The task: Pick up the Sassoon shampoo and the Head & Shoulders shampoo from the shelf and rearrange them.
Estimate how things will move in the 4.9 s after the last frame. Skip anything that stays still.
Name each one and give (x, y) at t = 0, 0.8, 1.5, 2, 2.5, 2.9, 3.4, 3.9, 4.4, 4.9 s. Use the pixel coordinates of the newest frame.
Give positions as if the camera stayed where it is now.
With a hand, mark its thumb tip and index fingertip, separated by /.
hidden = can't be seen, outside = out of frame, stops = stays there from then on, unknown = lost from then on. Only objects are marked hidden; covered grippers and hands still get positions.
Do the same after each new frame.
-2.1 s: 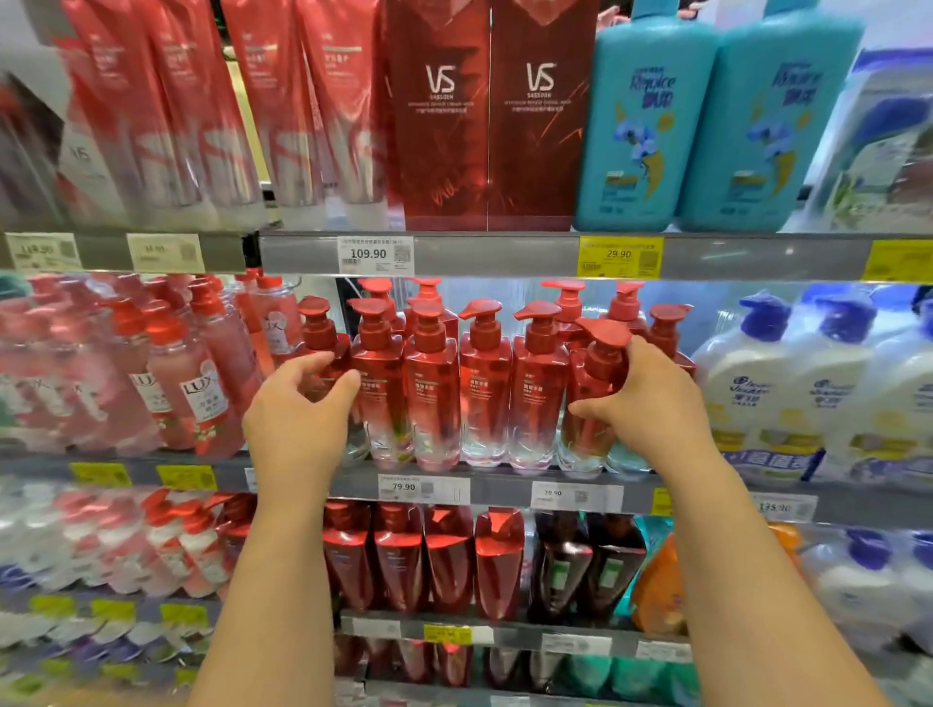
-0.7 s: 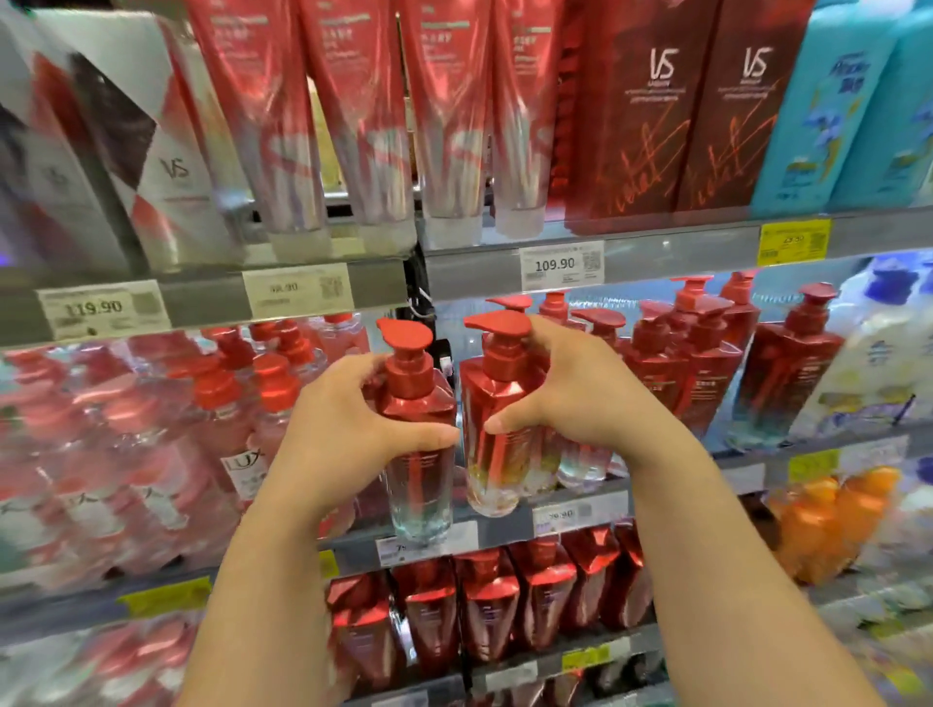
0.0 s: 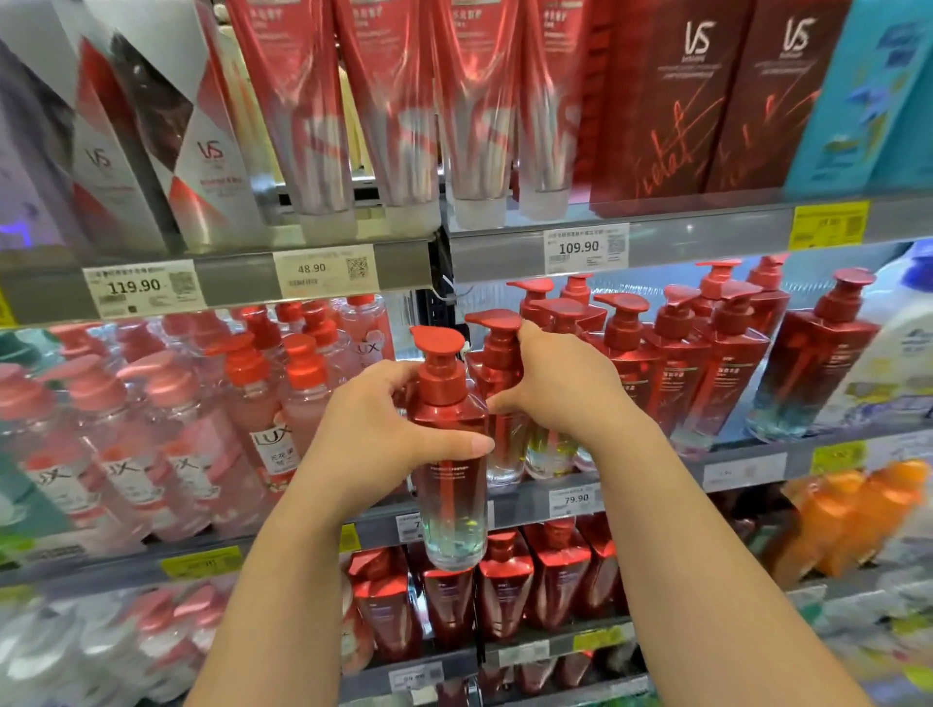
red Sassoon pump bottle with greenish base: (448, 452) (850, 400) (797, 369) (766, 371) (780, 357) (787, 389) (787, 389) hidden hidden hidden
left hand: (492, 450)/(459, 391) outside/(904, 339) (905, 372)/(828, 340) (847, 355)/(775, 326) (854, 352)/(781, 300) outside outside outside outside outside
right hand: (481, 403)/(515, 353) outside outside outside outside outside outside outside outside outside

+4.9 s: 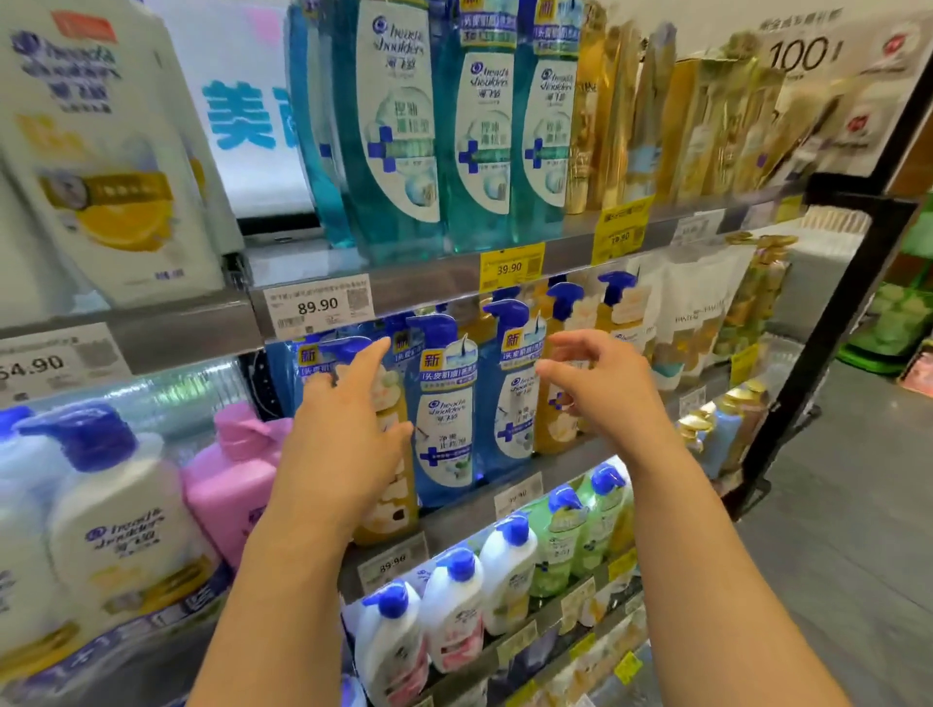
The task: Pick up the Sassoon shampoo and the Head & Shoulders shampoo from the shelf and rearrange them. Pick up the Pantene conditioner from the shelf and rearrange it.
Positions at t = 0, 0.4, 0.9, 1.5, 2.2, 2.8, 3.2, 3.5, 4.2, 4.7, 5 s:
amber Head & Shoulders 2-in-1 pump bottle: (380, 449) (384, 452) (417, 459) (542, 407) (528, 400) (511, 395) stops
blue Head & Shoulders pump bottle: (510, 394) (508, 389) (514, 398) (583, 381) (621, 399) (571, 409) (456, 451) (377, 456) (370, 453) (360, 467) (304, 453)
left hand: (409, 421)/(384, 331) (403, 424)/(390, 359) (469, 455)/(432, 345) (596, 384)/(570, 302) (561, 366)/(539, 278) (540, 362)/(548, 302) (384, 376)/(396, 349) (332, 409)/(347, 381) (374, 426)/(365, 406) (386, 373)/(363, 399) (606, 271)/(588, 264)
right hand: (538, 359)/(549, 333) (497, 352)/(515, 308) (513, 386)/(519, 324) (621, 373)/(624, 303) (668, 375)/(659, 311) (614, 388)/(602, 323) (494, 437)/(476, 353) (392, 463)/(387, 374) (356, 428)/(358, 343) (412, 405)/(404, 320) (592, 326)/(570, 288)

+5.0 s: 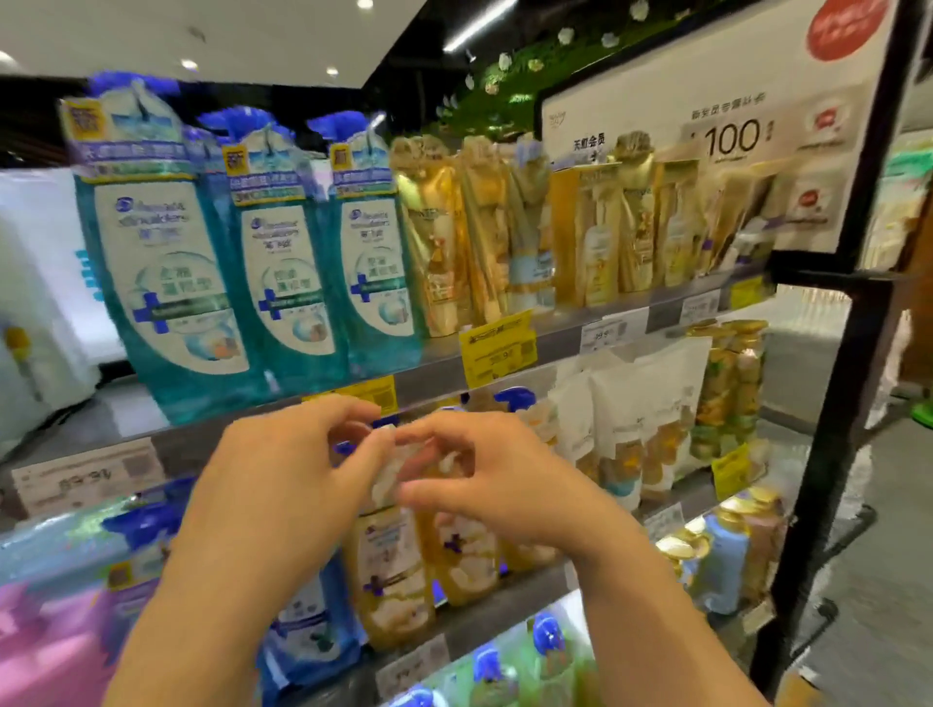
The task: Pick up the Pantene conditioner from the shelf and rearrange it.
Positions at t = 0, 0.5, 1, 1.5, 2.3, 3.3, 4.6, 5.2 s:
white Pantene conditioner tube with blue band: (621, 434) (621, 434) (621, 434) (631, 435) (652, 428) (666, 425) stops
white Pantene conditioner tube with gold band: (665, 420) (665, 420) (665, 420) (673, 419) (730, 402) (675, 429) (623, 439) (626, 438)
left hand: (399, 426)/(394, 412) (607, 351)/(605, 354) (613, 400)/(592, 365) (633, 384)/(618, 346) (661, 356)/(658, 369) (614, 372)/(613, 358) (567, 387)/(566, 380) (582, 384)/(561, 355)
right hand: (400, 489)/(383, 438) (640, 396)/(623, 371) (647, 389)/(632, 361) (672, 369)/(659, 337) (744, 343)/(751, 344) (678, 356)/(684, 358) (617, 365)/(609, 368) (629, 362)/(606, 355)

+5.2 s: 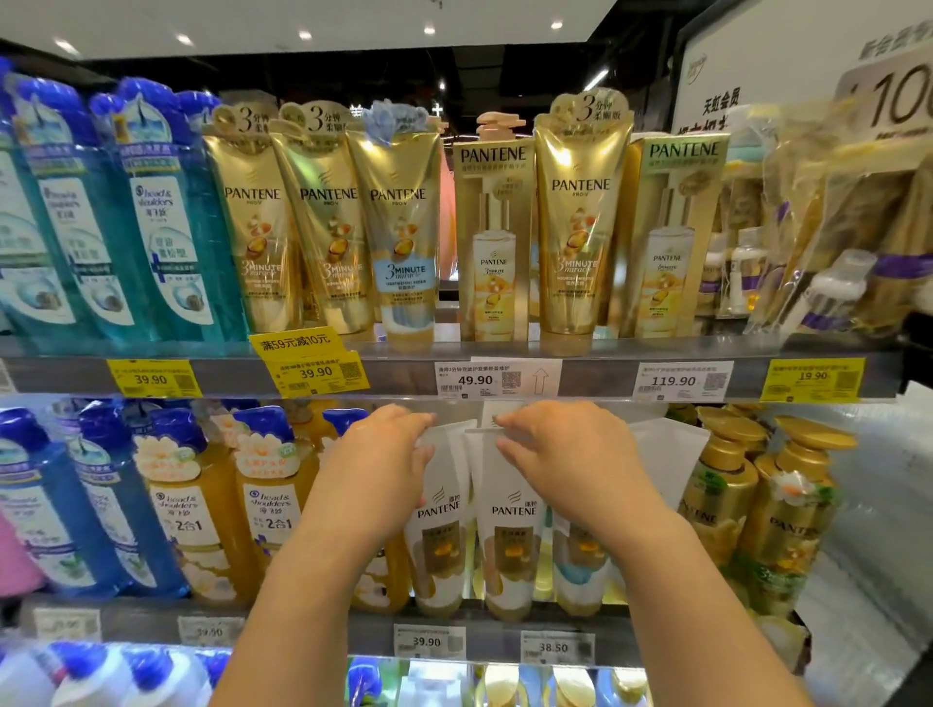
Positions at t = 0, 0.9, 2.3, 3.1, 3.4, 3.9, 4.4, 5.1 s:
gold Pantene 3 Minute conditioner tube: (577, 219) (576, 223) (655, 214) (495, 222) (489, 224) stops
gold Pantene hair oil box: (494, 241) (496, 250) (506, 252) (373, 242) (392, 306) (561, 328) (828, 249) (762, 223)
left hand: (427, 435)/(430, 390) (497, 168)/(474, 107) (539, 182)/(462, 135) (398, 125)/(305, 68) (423, 208)/(340, 138) (641, 233)/(539, 142) (717, 222)/(659, 165) (732, 294)/(738, 256)
right hand: (498, 428)/(492, 408) (542, 284)/(595, 309) (591, 298)/(635, 277) (470, 285)/(516, 307) (454, 286)/(511, 302) (580, 336)/(604, 259) (883, 234)/outside (804, 222)/(860, 131)

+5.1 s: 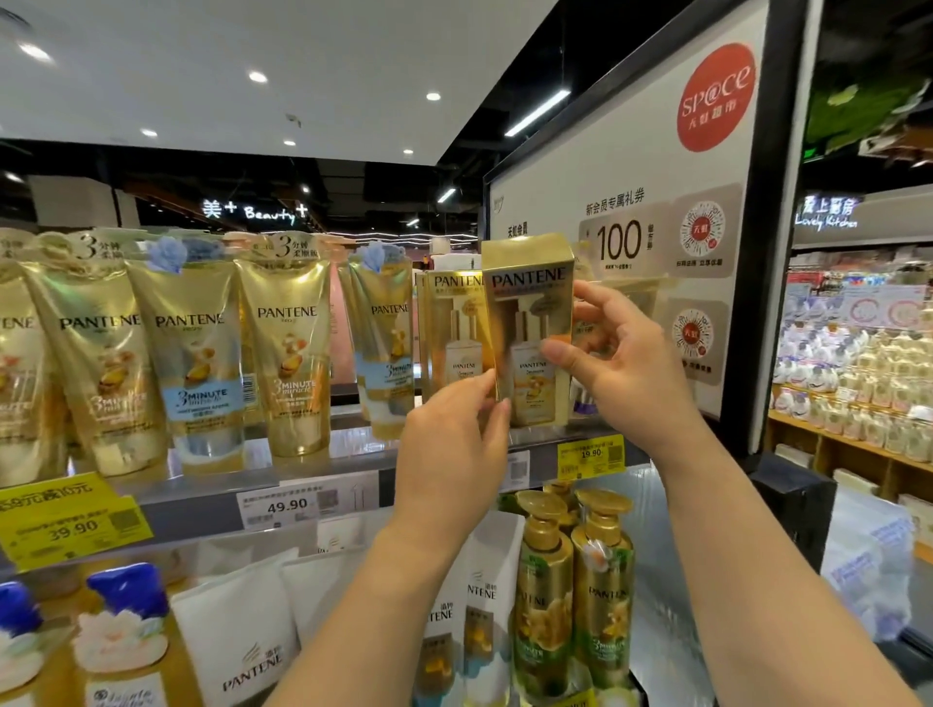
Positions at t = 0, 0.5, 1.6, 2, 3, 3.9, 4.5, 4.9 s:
gold Pantene hair oil box: (528, 335) (529, 347) (522, 348) (521, 351) (535, 356) (540, 354) (541, 349) (349, 332)
second gold Pantene hair oil box: (455, 343) (455, 343) (449, 355) (454, 354) (471, 359) (470, 363) (468, 360) (439, 354)
left hand: (506, 398)/(507, 365) (513, 397)/(494, 349) (420, 396)/(392, 352) (428, 396)/(411, 356) (458, 369)/(432, 335) (452, 383)/(428, 342) (452, 380)/(424, 340) (349, 404)/(340, 384)
right hand: (541, 340)/(566, 275) (547, 349)/(561, 303) (515, 401)/(522, 365) (510, 404)/(524, 361) (527, 406)/(543, 367) (522, 293)/(499, 276) (528, 287)/(503, 271) (403, 219)/(417, 218)

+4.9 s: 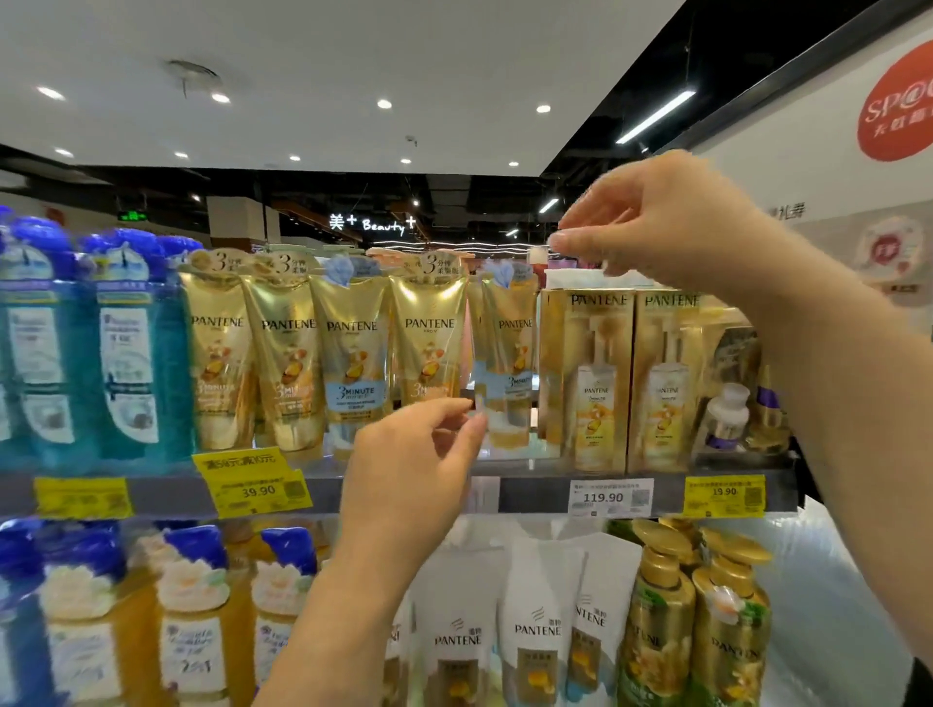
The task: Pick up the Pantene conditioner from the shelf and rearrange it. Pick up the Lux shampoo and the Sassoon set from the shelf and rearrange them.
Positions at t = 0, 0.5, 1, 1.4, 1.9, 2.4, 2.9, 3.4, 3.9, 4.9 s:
gold Pantene 3 Minute conditioner tube: (430, 347) (430, 347) (430, 347) (430, 347) (415, 347) (376, 353) (363, 353) (339, 356) (133, 384) (133, 384)
gold Pantene tube with blue label: (354, 357) (354, 357) (334, 353) (350, 193) (482, 295) (517, 365) (497, 369) (497, 369) (497, 369) hidden
left hand: (482, 414)/(472, 394) (345, 432)/(338, 408) (298, 424)/(308, 414) (365, 424)/(351, 397) (430, 384)/(394, 372) (394, 386)/(363, 381) (377, 386)/(351, 359) (278, 396)/(281, 388) (117, 490)/(126, 479) unknown
right hand: (550, 244)/(559, 242) (329, 258)/(344, 230) (304, 259)/(323, 262) (345, 41)/(367, 46) (462, 182)/(478, 183) (484, 275)/(495, 273) (400, 324)/(419, 327) (336, 411)/(382, 415) (170, 485)/(221, 470) unknown

